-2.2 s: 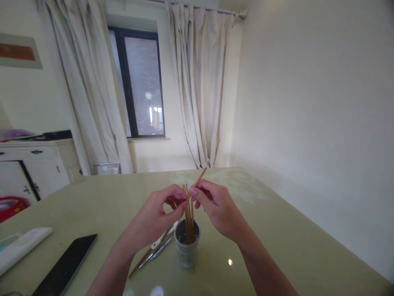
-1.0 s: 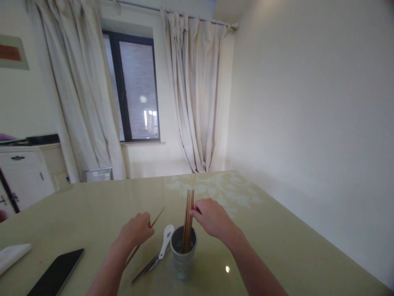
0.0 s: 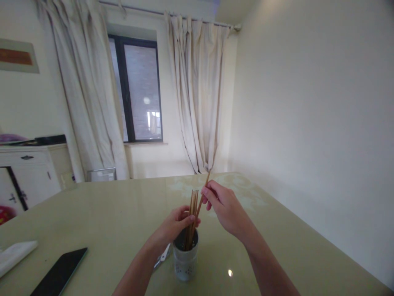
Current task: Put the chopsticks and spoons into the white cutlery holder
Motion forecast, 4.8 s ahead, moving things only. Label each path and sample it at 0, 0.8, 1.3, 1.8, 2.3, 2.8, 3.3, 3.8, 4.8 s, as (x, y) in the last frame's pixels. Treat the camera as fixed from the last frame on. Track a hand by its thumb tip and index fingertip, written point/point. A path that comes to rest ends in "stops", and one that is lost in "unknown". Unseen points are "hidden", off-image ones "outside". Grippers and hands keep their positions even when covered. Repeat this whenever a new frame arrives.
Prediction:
white cutlery holder: (186, 257) (186, 257) (186, 257) (186, 257) (186, 257) (192, 257) stops
white ceramic spoon: (166, 251) (166, 251) (166, 251) (166, 251) (166, 251) (165, 236) (158, 233) (159, 232) (161, 228)
metal spoon: (153, 262) (153, 262) (153, 262) (153, 262) (153, 262) (153, 262) (153, 262) (158, 250) (200, 217)
metal spoon: (160, 260) (160, 260) (160, 260) (160, 260) (160, 260) (160, 260) (160, 260) (160, 260) (167, 254)
wooden chopstick: (201, 201) (195, 218) hidden hidden hidden hidden hidden hidden hidden
left hand: (199, 216)/(198, 211) (198, 216)/(196, 211) (200, 218)/(197, 215) (200, 217)/(201, 217) (178, 211)/(176, 218) (165, 239)/(168, 229) (160, 232)/(161, 225) (164, 237)/(165, 238) (171, 244)/(173, 242)
right hand: (203, 188)/(204, 199) (196, 207)/(197, 219) (192, 208)/(192, 212) (190, 207)/(192, 213) (189, 228)/(192, 225) (198, 242)/(198, 236) (200, 234)/(202, 227) (201, 222)/(207, 219) (202, 201)/(203, 211)

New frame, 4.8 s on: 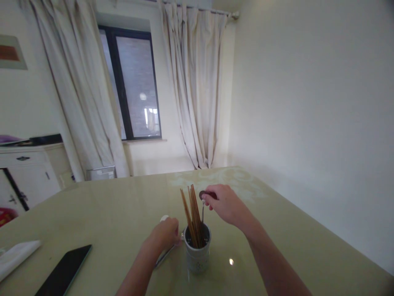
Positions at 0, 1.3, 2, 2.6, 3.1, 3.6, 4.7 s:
white ceramic spoon: (164, 220) (164, 220) (164, 220) (163, 227) (163, 208) (199, 210) (197, 231)
metal spoon: (171, 248) (205, 205) (208, 224) stops
left hand: (175, 239)/(176, 237) (188, 228)/(184, 230) (163, 219)/(160, 220) (163, 228)/(164, 218) (167, 199)/(166, 203) (191, 203)/(187, 204) (200, 255)/(191, 228)
right hand: (204, 196)/(205, 206) (207, 182)/(205, 187) (209, 203)/(213, 211) (208, 206)/(212, 214) (200, 195)/(202, 200) (198, 197)/(198, 200) (192, 246)/(203, 217)

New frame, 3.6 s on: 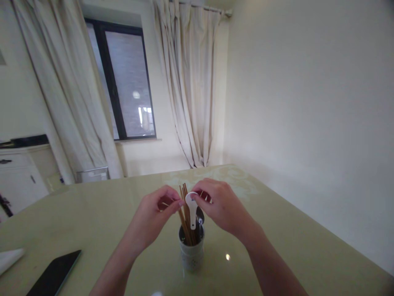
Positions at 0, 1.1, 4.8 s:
white cutlery holder: (191, 248) (191, 244) (236, 209)
white ceramic spoon: (192, 208) (183, 261) (183, 261)
left hand: (184, 202)/(181, 203) (195, 252)/(186, 226) (188, 247)/(187, 241)
right hand: (192, 195)/(192, 198) (187, 244)/(198, 215) (160, 253)/(165, 257)

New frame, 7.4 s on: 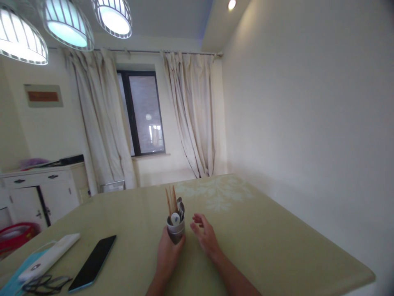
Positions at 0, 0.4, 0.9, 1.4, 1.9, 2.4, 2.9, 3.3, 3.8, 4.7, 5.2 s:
white cutlery holder: (176, 229) (186, 251) (187, 254) (187, 254) (187, 254) (183, 246) (180, 243) stops
metal spoon: (180, 207) (180, 207) (180, 207) (180, 207) (180, 207) (180, 207) (180, 207) (186, 221) (168, 200) (160, 217) (152, 233)
metal spoon: (182, 212) (182, 212) (182, 212) (182, 212) (182, 212) (182, 212) (182, 212) (182, 212) (182, 212) (182, 212) (151, 210)
bunch of wooden chopsticks: (172, 201) (172, 201) (184, 216) (184, 217) (178, 212) (148, 227) (159, 258) stops
left hand: (182, 234)/(175, 225) (194, 267)/(185, 237) (187, 213)/(188, 212) (190, 214)/(192, 214) (183, 201)/(184, 202) (155, 204)/(154, 207) (177, 228)/(169, 235) (185, 211)/(185, 213) (162, 186)/(163, 187) (173, 211)/(176, 207) (155, 195)/(155, 197)
right hand: (192, 221)/(192, 215) (203, 224)/(190, 217) (184, 202)/(185, 207) (183, 204)/(183, 209) (205, 209)/(194, 205) (180, 252)/(183, 224) (176, 258)/(180, 224) stops

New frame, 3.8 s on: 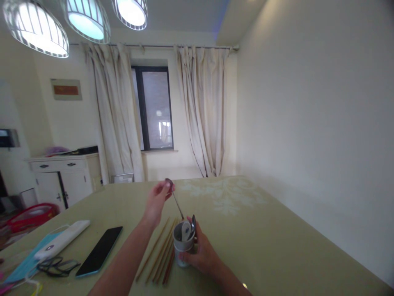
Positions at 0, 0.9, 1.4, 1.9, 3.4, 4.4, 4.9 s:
white cutlery holder: (184, 244) (183, 246) (184, 245) (184, 244) (192, 234) stops
white ceramic spoon: (186, 233) (186, 233) (186, 233) (186, 233) (151, 233) (147, 236) (151, 230)
metal spoon: (175, 199) (164, 221) (157, 235) (157, 235) (157, 235) (157, 235) (163, 226)
metal spoon: (193, 227) (193, 227) (158, 207) (150, 241) (145, 246) (145, 246) (159, 228)
bunch of wooden chopsticks: (162, 255) (162, 255) (162, 255) (162, 255) (162, 255) (164, 244) (162, 241)
left hand: (170, 183)/(170, 184) (179, 210)/(182, 205) (162, 192)/(162, 194) (160, 220)/(158, 223) (151, 225)/(152, 228) (169, 243)/(171, 239) (160, 244)/(157, 230)
right hand: (179, 260)/(186, 219) (178, 261)/(186, 219) (178, 261)/(185, 222) (178, 260)/(185, 222) (188, 242)/(194, 220) stops

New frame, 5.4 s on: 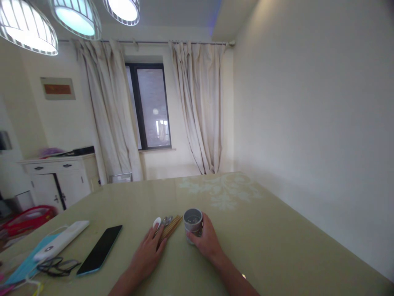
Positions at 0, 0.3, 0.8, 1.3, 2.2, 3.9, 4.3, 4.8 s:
white cutlery holder: (193, 226) (197, 224) (196, 222) (201, 220) (192, 231) (195, 240) stops
white ceramic spoon: (156, 224) (165, 223) (163, 224) (166, 218) stops
metal spoon: (164, 222) (171, 220) (169, 222) (171, 218) (166, 222) (166, 222) (166, 222) hidden
bunch of wooden chopsticks: (166, 235) (173, 232) (166, 237) (177, 225) (173, 230) stops
wooden chopstick: hidden hidden hidden hidden hidden hidden (186, 187) (196, 201)
left hand: (165, 238)/(165, 223) (173, 236)/(171, 221) (159, 253)/(165, 230) (173, 240)/(183, 228) (172, 243)/(173, 244) (184, 223)/(181, 224) (185, 189)/(184, 193) (178, 220)/(180, 222)
right hand: (190, 232)/(195, 213) (192, 230)/(198, 213) (192, 228)/(198, 212) (196, 225)/(202, 209) (190, 244)/(191, 217) (189, 196)/(193, 206) (191, 180)/(188, 181) (193, 184)/(194, 188)

